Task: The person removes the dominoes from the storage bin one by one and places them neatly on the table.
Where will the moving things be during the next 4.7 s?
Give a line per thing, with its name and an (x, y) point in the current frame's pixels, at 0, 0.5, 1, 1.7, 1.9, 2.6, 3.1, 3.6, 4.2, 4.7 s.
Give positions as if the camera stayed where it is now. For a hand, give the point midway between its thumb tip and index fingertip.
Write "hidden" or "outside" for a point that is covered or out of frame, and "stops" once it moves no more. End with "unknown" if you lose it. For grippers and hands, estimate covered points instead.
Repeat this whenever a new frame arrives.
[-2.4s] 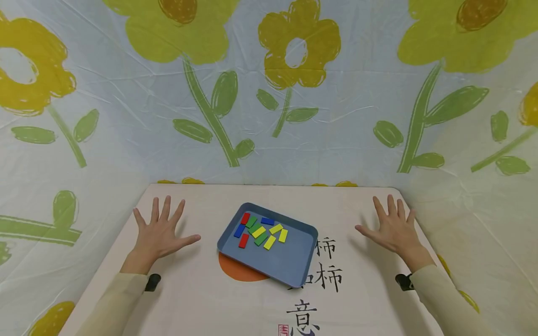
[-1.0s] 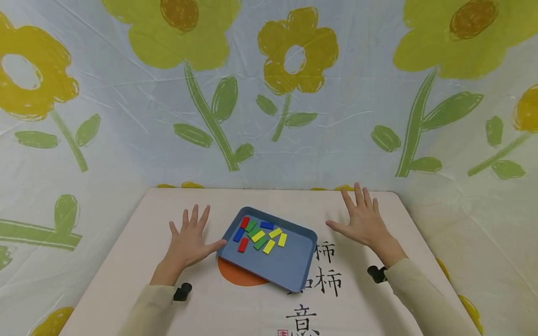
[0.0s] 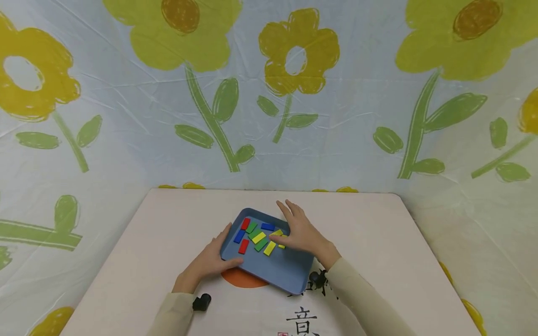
yellow domino: (258, 238) (258, 238) (258, 238) (254, 240) (254, 241) (255, 241) (255, 240) (273, 228) (310, 217) (315, 225)
right hand: (274, 220) (261, 220) (257, 230) (252, 239) (250, 241) (255, 243) (254, 242) (272, 231) (311, 219) (315, 226)

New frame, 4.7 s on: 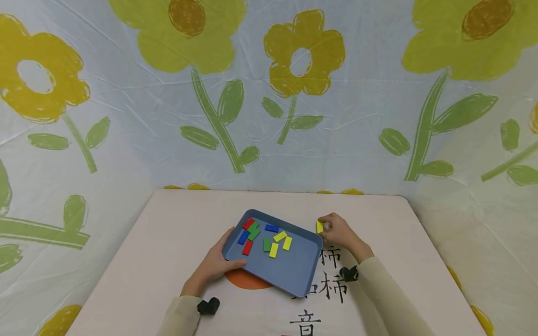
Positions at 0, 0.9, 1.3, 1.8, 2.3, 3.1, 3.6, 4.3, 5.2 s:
green domino: (266, 245) (266, 245) (266, 245) (266, 245) (266, 245) (266, 245) (266, 245) (271, 235) (305, 220)
right hand: (320, 228) (321, 227) (313, 216) (282, 222) (266, 235) (263, 247) (264, 248) (269, 238) (303, 222)

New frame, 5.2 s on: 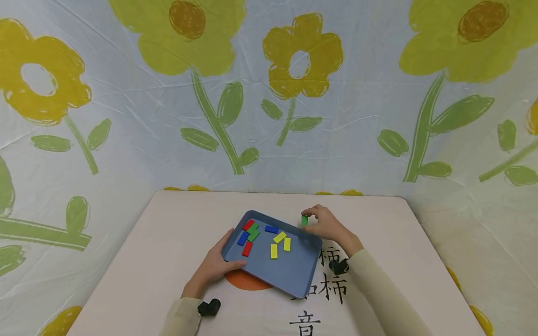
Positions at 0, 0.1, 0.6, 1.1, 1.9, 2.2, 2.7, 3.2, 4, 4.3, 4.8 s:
green domino: (304, 220) (308, 221) (322, 227) (327, 230) stops
right hand: (303, 222) (306, 223) (321, 230) (326, 232) (326, 232) (326, 232) (319, 223) (301, 219) (274, 236) (270, 242) (271, 253)

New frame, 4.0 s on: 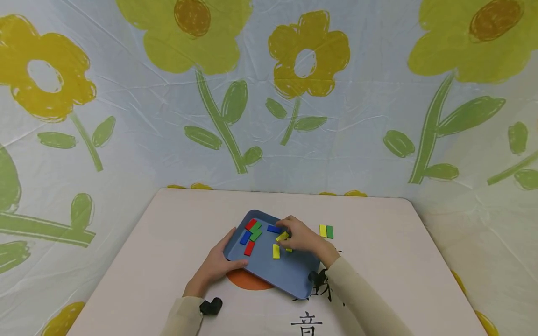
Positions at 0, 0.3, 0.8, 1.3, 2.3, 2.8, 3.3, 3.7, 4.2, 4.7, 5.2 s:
yellow domino: (276, 251) (276, 251) (276, 250) (274, 248) (282, 233) (301, 222) (325, 222) (335, 229) stops
right hand: (277, 236) (273, 242) (273, 253) (271, 252) (280, 236) (300, 223) (324, 223) (334, 231) (336, 235) (337, 235) (330, 222)

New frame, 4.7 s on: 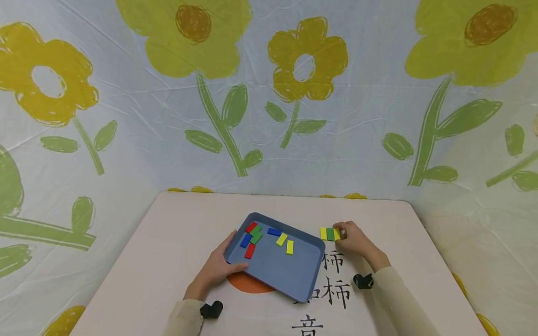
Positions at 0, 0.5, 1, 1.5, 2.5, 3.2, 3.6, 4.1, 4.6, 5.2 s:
yellow domino: (282, 240) (282, 240) (282, 240) (282, 240) (269, 245) (268, 244) (266, 246) (267, 243) (282, 227) (319, 223)
right hand: (337, 237) (330, 225) (308, 220) (285, 232) (265, 248) (267, 247) (264, 250) (266, 246) (282, 228) (320, 223)

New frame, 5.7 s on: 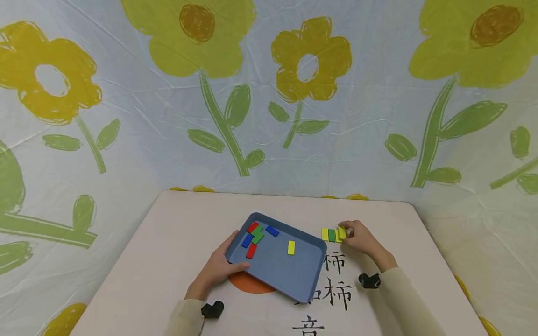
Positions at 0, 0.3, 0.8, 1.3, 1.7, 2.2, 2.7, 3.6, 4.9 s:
yellow domino: (291, 247) (291, 247) (291, 247) (291, 247) (291, 247) (291, 247) (291, 247) (291, 247) (318, 223)
right hand: (343, 235) (347, 238) (348, 239) (348, 239) (346, 236) (325, 226) (299, 231) (288, 249) (318, 225)

